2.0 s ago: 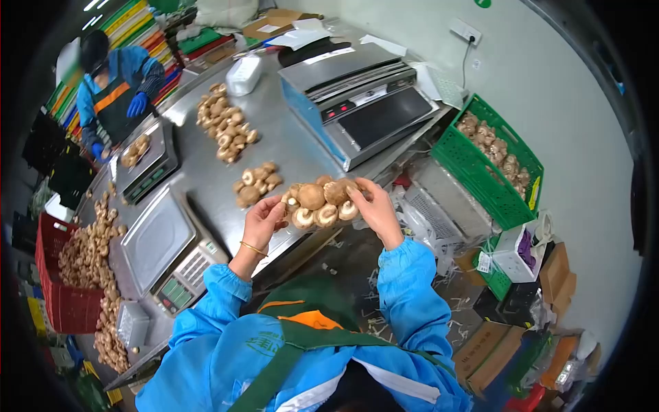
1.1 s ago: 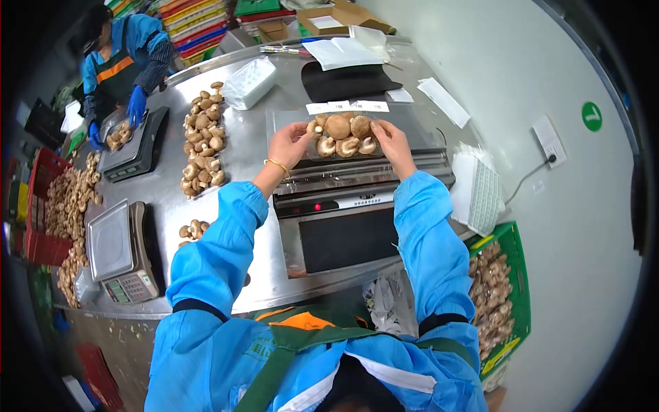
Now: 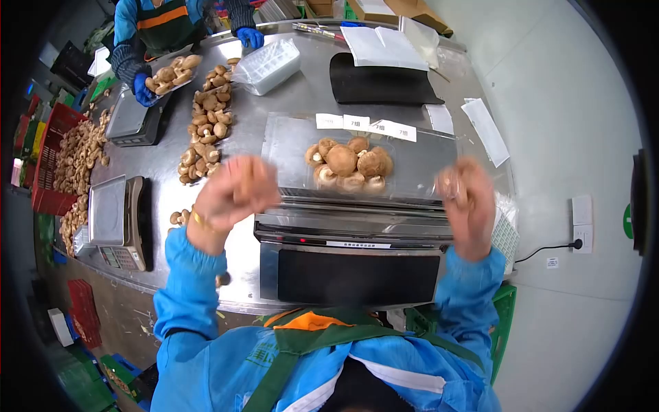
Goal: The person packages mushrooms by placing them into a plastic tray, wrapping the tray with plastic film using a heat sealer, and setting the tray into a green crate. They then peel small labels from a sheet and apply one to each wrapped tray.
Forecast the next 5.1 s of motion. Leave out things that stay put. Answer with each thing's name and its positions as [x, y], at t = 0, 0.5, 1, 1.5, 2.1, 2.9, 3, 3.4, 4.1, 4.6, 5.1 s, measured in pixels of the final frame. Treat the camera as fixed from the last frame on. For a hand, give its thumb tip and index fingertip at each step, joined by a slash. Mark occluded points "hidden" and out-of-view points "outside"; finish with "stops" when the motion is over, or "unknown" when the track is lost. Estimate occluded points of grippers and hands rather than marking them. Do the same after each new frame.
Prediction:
clear plastic tray of mushrooms: [349, 165] [354, 183] [346, 298] [331, 320] [376, 321] [480, 316] stops
clear plastic tray of mushrooms: [173, 74] [173, 74] [173, 74] [173, 74] [173, 74] [173, 74] [173, 74] [173, 74] [173, 74] [173, 74] [361, 168]
clear plastic wrapping film: [358, 185] [355, 190] [358, 226] [358, 226] [358, 226] [358, 226] [358, 226] [358, 226] [350, 223] [358, 192] [358, 180]
left hand: [243, 167]/[268, 171] [315, 148]/[330, 163] [310, 274]/[321, 290] [300, 312]/[303, 310] [369, 312]/[368, 295] [423, 329]/[428, 316] [411, 299]/[413, 290] [246, 131]/[247, 126] [284, 214]/[273, 206] [251, 179]/[267, 165] [321, 144]/[330, 145]
right hand: [468, 177]/[453, 164] [398, 163]/[388, 177] [387, 278]/[382, 293] [371, 322]/[366, 325] [353, 344]/[353, 323] [485, 314]/[491, 307] [498, 312]/[504, 304] [390, 183]/[385, 171] [413, 217]/[420, 220] [468, 172]/[456, 163] [389, 175]/[399, 138]

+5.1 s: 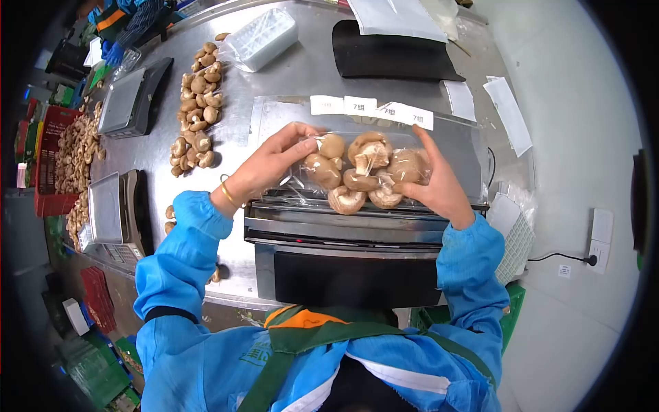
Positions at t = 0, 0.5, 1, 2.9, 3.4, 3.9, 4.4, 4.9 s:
clear plastic tray of mushrooms: [364, 171] [353, 280] [345, 301] [488, 332] hidden hidden hidden hidden
clear plastic tray of mushrooms: [195, 264] [195, 264] [195, 264] [195, 264] [195, 264] [185, 275] [350, 153] [365, 156]
clear plastic wrapping film: [360, 180] [357, 236] [357, 203] [357, 203] [357, 203] [357, 203] [357, 203] [352, 207]
left hand: [313, 140]/[325, 139] [310, 252]/[322, 266] [277, 286]/[287, 292] [408, 339]/[411, 326] [166, 254]/[166, 251] [150, 262]/[158, 255] [280, 136]/[287, 130] [263, 216]/[254, 204]
right hand: [398, 179]/[413, 130] [381, 296]/[380, 267] [422, 295]/[412, 294] [499, 331]/[506, 324] [228, 287]/[229, 271] [220, 272]/[215, 259] [400, 139]/[393, 129] [445, 217]/[453, 218]

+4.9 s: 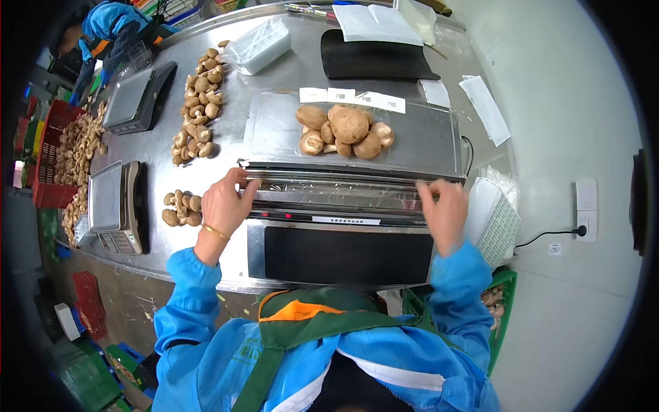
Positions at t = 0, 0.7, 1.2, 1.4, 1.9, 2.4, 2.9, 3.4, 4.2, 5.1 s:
clear plastic tray of mushrooms: [345, 131] [345, 131] [348, 175] [340, 244] [333, 274] [333, 299] [379, 327] [472, 320] [491, 346] [491, 346]
clear plastic wrapping film: [338, 192] [352, 91] [349, 196] [340, 221] [347, 191] stops
left hand: [257, 180]/[249, 171] [252, 63]/[266, 74] [298, 139]/[316, 158] [293, 202]/[311, 225] [283, 263]/[288, 272] [332, 300]/[331, 295] [354, 323]/[356, 309] [430, 351]/[440, 332] [409, 311]/[411, 300] [161, 200]/[167, 203]
right hand: [420, 180]/[428, 183] [451, 76]/[434, 56] [379, 180]/[378, 155] [377, 241]/[373, 223] [385, 263]/[383, 263] [352, 287]/[339, 290] [413, 287]/[387, 288] [480, 337]/[476, 323] [490, 347]/[493, 345] [207, 217]/[209, 207]

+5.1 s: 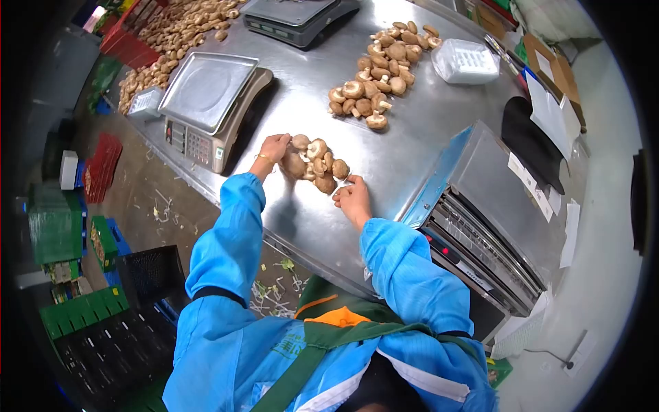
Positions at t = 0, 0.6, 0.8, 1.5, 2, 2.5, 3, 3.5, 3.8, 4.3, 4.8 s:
clear plastic tray of mushrooms: [314, 163] [506, 214] [521, 219] [534, 229] [536, 224] [474, 298] [445, 321] [416, 345] [442, 368] outside [432, 406]
clear plastic wrapping film: [467, 243] [467, 243] [467, 243] [473, 265] [496, 211] [470, 264] [489, 261] hidden hidden hidden hidden
left hand: [289, 135]/[290, 141] [472, 204]/[475, 179] [493, 211]/[495, 191] [468, 257]/[468, 246] [523, 181]/[515, 177] [460, 259]/[450, 277] [409, 285]/[403, 297] [421, 328]/[420, 322] [461, 359]/[461, 351] [445, 402]/[456, 395] [447, 378]/[454, 368]
right hand: [342, 190]/[346, 179] [522, 242]/[527, 226] [531, 243]/[535, 231] [537, 302]/[537, 298] [549, 226]/[548, 215] [488, 314]/[489, 295] [485, 329]/[480, 326] [423, 345]/[419, 337] [423, 372]/[424, 358] outside outside

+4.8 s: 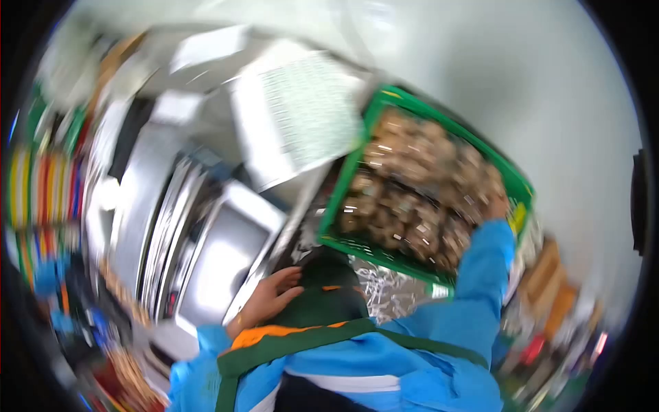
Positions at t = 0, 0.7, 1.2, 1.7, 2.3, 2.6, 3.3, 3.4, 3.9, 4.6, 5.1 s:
clear plastic tray of mushrooms: [141, 310] [141, 310] [146, 309] [115, 296] [127, 245] [127, 245] [131, 247] [134, 256] [207, 304] [257, 313] [246, 320]
clear plastic wrapping film: hidden hidden hidden hidden [166, 262] [168, 272] [147, 240] [152, 252] [172, 255] stops
left hand: [299, 291]/[297, 270] [146, 337]/[144, 333] [148, 327]/[147, 324] [122, 323]/[120, 316] [138, 306]/[137, 306] [146, 319]/[140, 308] [110, 260]/[119, 254] [115, 272]/[127, 267] [178, 315]/[197, 313] [237, 317]/[244, 312] [198, 328]/[207, 316]
right hand: [491, 194]/[492, 193] [112, 298]/[114, 295] [146, 295]/[145, 293] [114, 270]/[112, 266] [152, 222]/[154, 215] [151, 236]/[152, 234] [120, 235]/[117, 214] [123, 249]/[122, 225] [199, 293]/[201, 281] [249, 309]/[249, 307] [242, 344]/[228, 329]

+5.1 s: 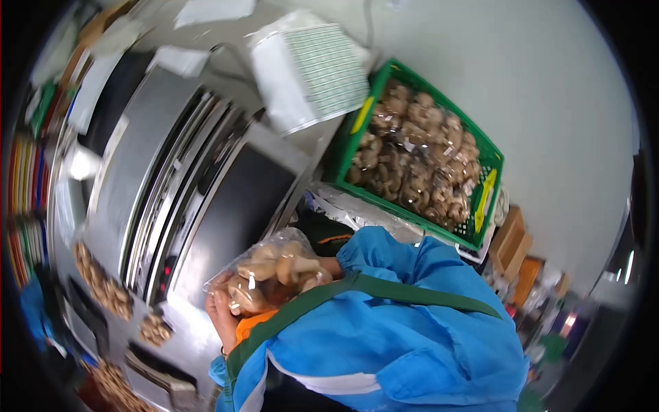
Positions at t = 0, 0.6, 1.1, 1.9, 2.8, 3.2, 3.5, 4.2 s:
clear plastic tray of mushrooms: [270, 276] [487, 176] [476, 170] hidden hidden hidden hidden hidden
clear plastic tray of mushrooms: [155, 329] [155, 329] [155, 329] [155, 329] [108, 281] [116, 198] stops
clear plastic wrapping film: [169, 213] [169, 213] [169, 213] [169, 213] [169, 213] [169, 213] [165, 223] [85, 183]
left hand: [217, 292]/[224, 277] [355, 223]/[353, 199] [335, 233]/[327, 216] [145, 346]/[141, 345] [114, 316]/[98, 306] [116, 250]/[99, 240] [135, 280]/[128, 282] [54, 242]/[57, 233]
right hand: [280, 298]/[258, 285] [500, 174]/[504, 172] [484, 165]/[490, 163] [171, 330]/[170, 321] [118, 251]/[116, 242] [134, 159]/[135, 151] [165, 172]/[168, 162] [63, 140]/[65, 135]

